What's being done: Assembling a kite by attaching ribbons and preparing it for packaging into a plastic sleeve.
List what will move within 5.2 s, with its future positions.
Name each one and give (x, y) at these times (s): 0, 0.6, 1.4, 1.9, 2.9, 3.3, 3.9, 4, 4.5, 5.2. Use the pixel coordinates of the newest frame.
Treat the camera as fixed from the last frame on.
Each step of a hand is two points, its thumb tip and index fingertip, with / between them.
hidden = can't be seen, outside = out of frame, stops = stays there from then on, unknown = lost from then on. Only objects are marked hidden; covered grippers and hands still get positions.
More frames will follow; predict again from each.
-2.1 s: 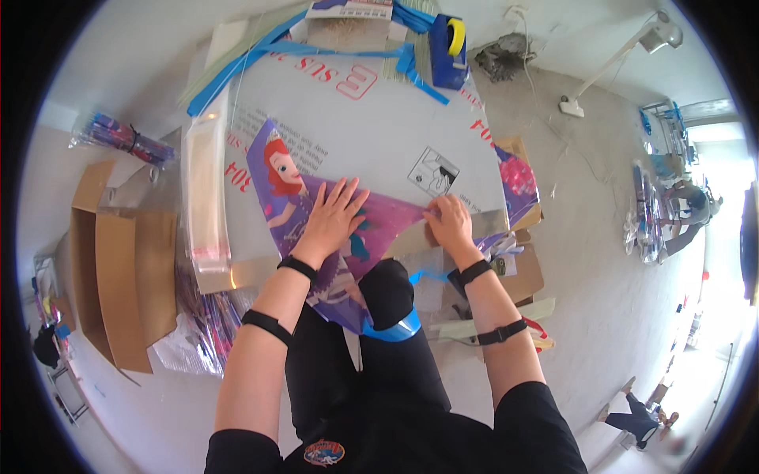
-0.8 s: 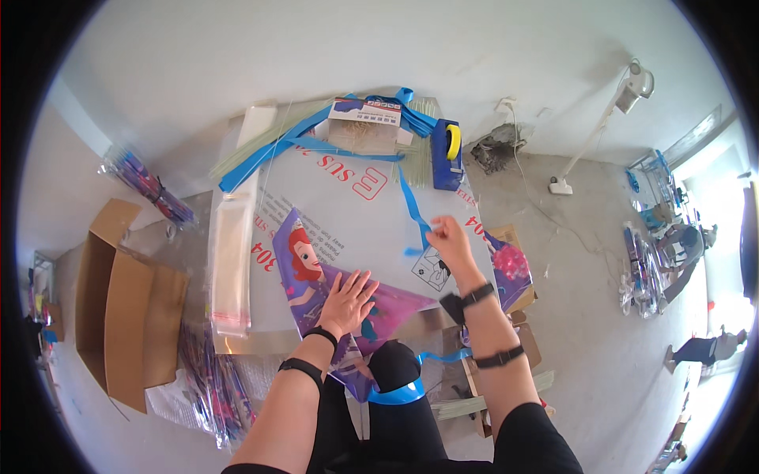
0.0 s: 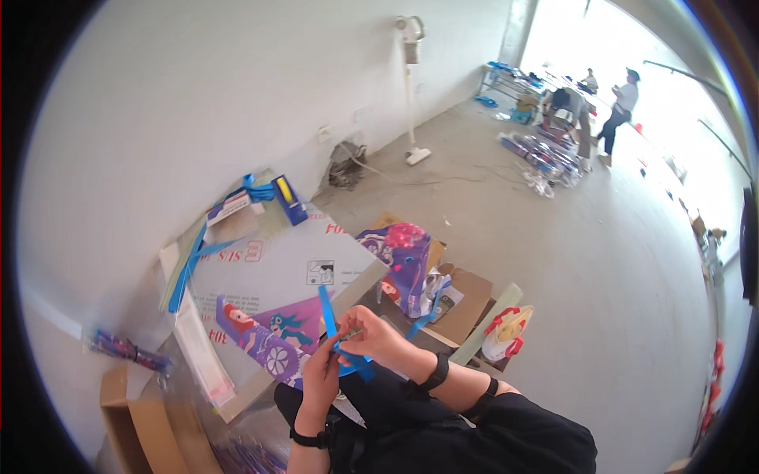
blue ribbon strip: hidden (353, 363) (334, 381) (326, 374) (318, 375) (310, 376) (308, 380) (304, 380) (305, 381) (292, 378)
blue ribbon strip: (333, 329) (355, 365) (331, 388) (325, 383) (324, 389) (321, 392) (321, 392) (319, 391) (321, 396) (344, 391)
left hand: (335, 358)/(338, 338) (346, 390)/(352, 387) (321, 377)/(323, 365) (314, 376)/(315, 374) (306, 377)/(308, 376) (299, 380)/(303, 377) (304, 382)/(305, 374) (305, 382)/(305, 374) (312, 381)/(312, 375) (258, 361)/(263, 358)
right hand: (344, 345)/(341, 326) (356, 349)/(354, 350) (323, 379)/(325, 382) (328, 372)/(331, 374) (325, 366)/(329, 370) (324, 373)/(328, 372) (328, 381)/(327, 371) (327, 381)/(324, 369) (328, 386)/(317, 376) (340, 366)/(334, 359)

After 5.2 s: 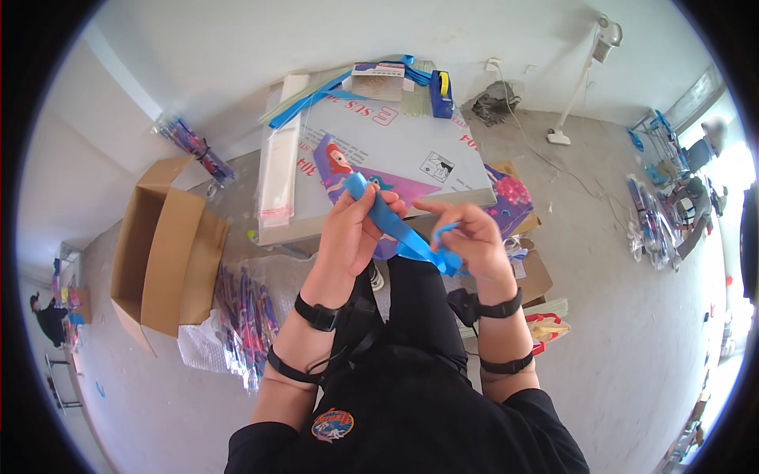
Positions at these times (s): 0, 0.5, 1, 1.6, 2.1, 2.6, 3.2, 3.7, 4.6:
blue ribbon strip: (391, 220) (348, 225) (418, 251) (405, 228) (412, 228) (415, 202) (402, 97) stops
blue ribbon strip: (444, 256) (452, 288) (441, 270) (435, 275) (436, 258) (442, 231) (448, 211) (434, 220) (408, 229)
left hand: (368, 188)/(375, 188) (255, 173)/(259, 169) (418, 267)/(430, 227) (390, 187)/(408, 186) (391, 205)/(393, 168) (410, 173)/(420, 170) (416, 153)/(421, 156) (424, 204)/(424, 206) (389, 206)/(390, 211)
right hand: (445, 236)/(448, 225) (452, 265)/(454, 258) (441, 249)/(440, 243) (429, 251)/(429, 244) (428, 219)/(427, 212) (449, 198)/(451, 189) (447, 209)/(448, 204) (431, 210)/(436, 207) (438, 216)/(439, 211)

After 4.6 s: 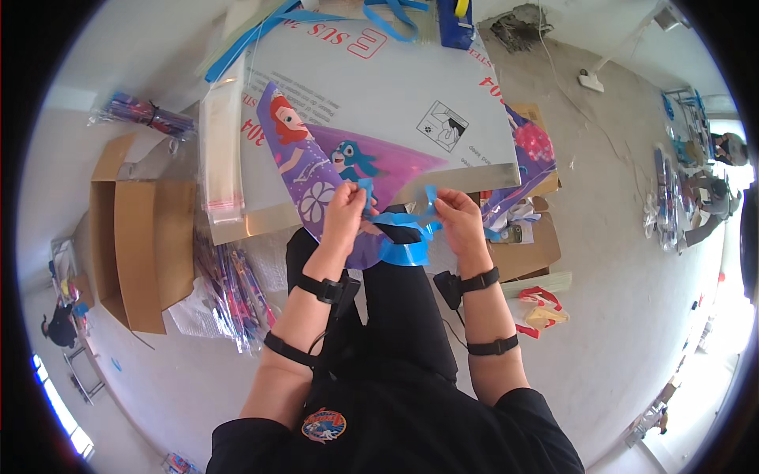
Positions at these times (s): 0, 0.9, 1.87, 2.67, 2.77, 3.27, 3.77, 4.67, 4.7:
purple princess kite: (332, 173) (332, 173) (332, 173) (350, 166) (352, 162) (344, 153) (345, 160) stops
blue ribbon strip: (394, 220) (405, 222) (423, 259) (506, 248) (505, 247) (482, 241) (423, 203) (431, 203) (431, 204)
blue ribbon strip: (432, 216) (411, 226) (441, 254) (514, 244) (514, 243) (488, 235) hidden hidden hidden
left hand: (366, 190)/(369, 194) (396, 221)/(400, 215) (416, 254)/(420, 239) (316, 171)/(300, 158) (315, 165)/(301, 149) (347, 165)/(331, 135) (351, 187)/(346, 158) (344, 195)/(334, 167) (344, 195)/(333, 167)
right hand: (437, 200)/(438, 191) (415, 231)/(437, 206) (425, 266)/(433, 262) (510, 257)/(511, 255) (506, 257)/(508, 254) (483, 248)/(485, 247) (429, 207)/(432, 202) (439, 181)/(441, 176) (440, 181)/(441, 176)

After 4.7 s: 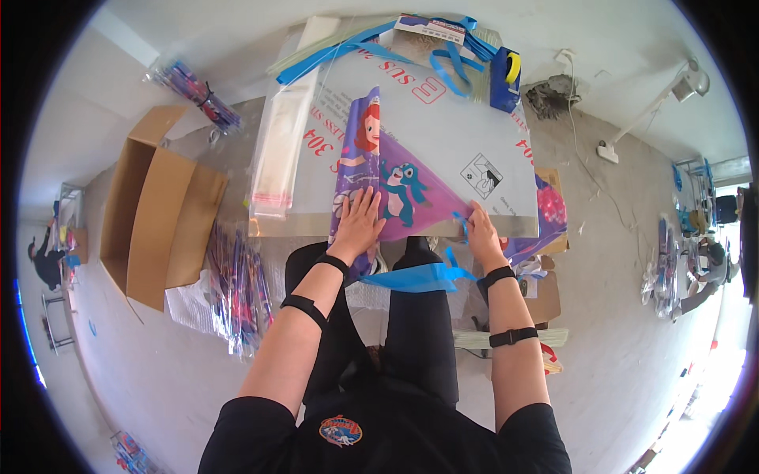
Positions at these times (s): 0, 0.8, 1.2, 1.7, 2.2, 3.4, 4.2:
blue ribbon strip: (458, 243) (442, 242) (441, 246) (441, 247) (447, 229) (446, 226) (451, 236)
right hand: (468, 224)/(471, 220) (449, 233)/(451, 227) (450, 232)/(452, 228) (451, 232)/(451, 224) (456, 229)/(458, 222) (448, 221)/(447, 223) (461, 225)/(461, 236)

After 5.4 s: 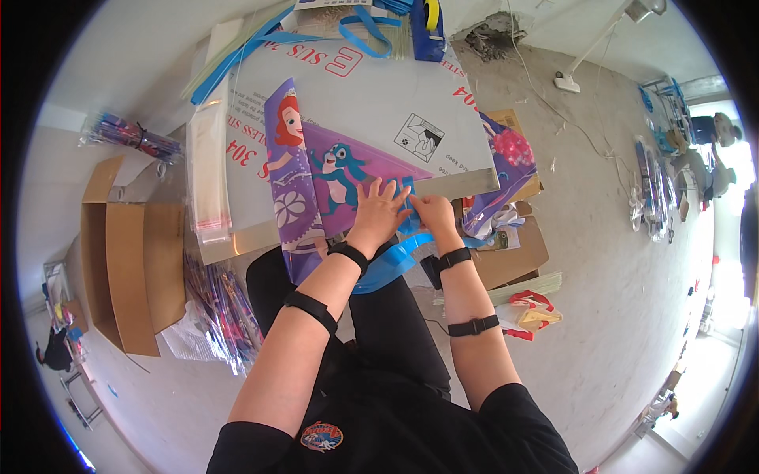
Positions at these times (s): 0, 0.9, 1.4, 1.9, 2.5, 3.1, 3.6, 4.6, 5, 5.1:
piece of clear tape: hidden hidden hidden hidden hidden (446, 45) (431, 43) (418, 173) (406, 178) (406, 179)
right hand: (411, 199)/(419, 216) (418, 199)/(409, 182) (420, 198)/(411, 182) (420, 200)/(411, 183) (434, 173)/(431, 163) (450, 44)/(452, 45) (435, 40)/(436, 43) (419, 173)/(416, 172) (411, 177)/(416, 163) (411, 177)/(419, 165)

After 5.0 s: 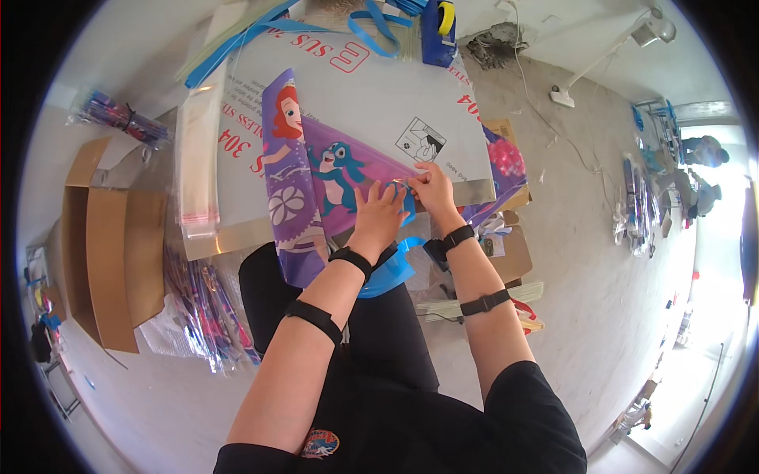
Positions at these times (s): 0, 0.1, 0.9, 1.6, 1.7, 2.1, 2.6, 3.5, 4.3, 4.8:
purple princess kite: (319, 178) (319, 178) (319, 178) (319, 178) (319, 178) (319, 178) (320, 179) (324, 177) (233, 109) (273, 112)
blue ribbon strip: (409, 210) (409, 211) (409, 209) (411, 208) (411, 208) (404, 209) (404, 209) (393, 227) (381, 229) (342, 207)
blue ribbon strip: (433, 243) (433, 243) (433, 243) (433, 243) (433, 243) (433, 243) (427, 221) (415, 180) (465, 272) (461, 272)
left hand: (406, 213)/(401, 188) (405, 212)/(402, 188) (405, 212)/(402, 188) (407, 213)/(404, 188) (406, 214)/(404, 189) (398, 217)/(399, 189) (386, 212)/(394, 190) (302, 204)/(273, 197) (278, 148)/(265, 125) (242, 114)/(232, 98)
right hand: (409, 181)/(414, 167) (409, 181)/(417, 169) (407, 180)/(421, 168) (409, 183)/(426, 180) (407, 184)/(426, 177) (405, 179)/(423, 179) (419, 185)/(427, 179) (403, 197)/(406, 196) (493, 280)/(498, 281) (502, 290)/(507, 290)

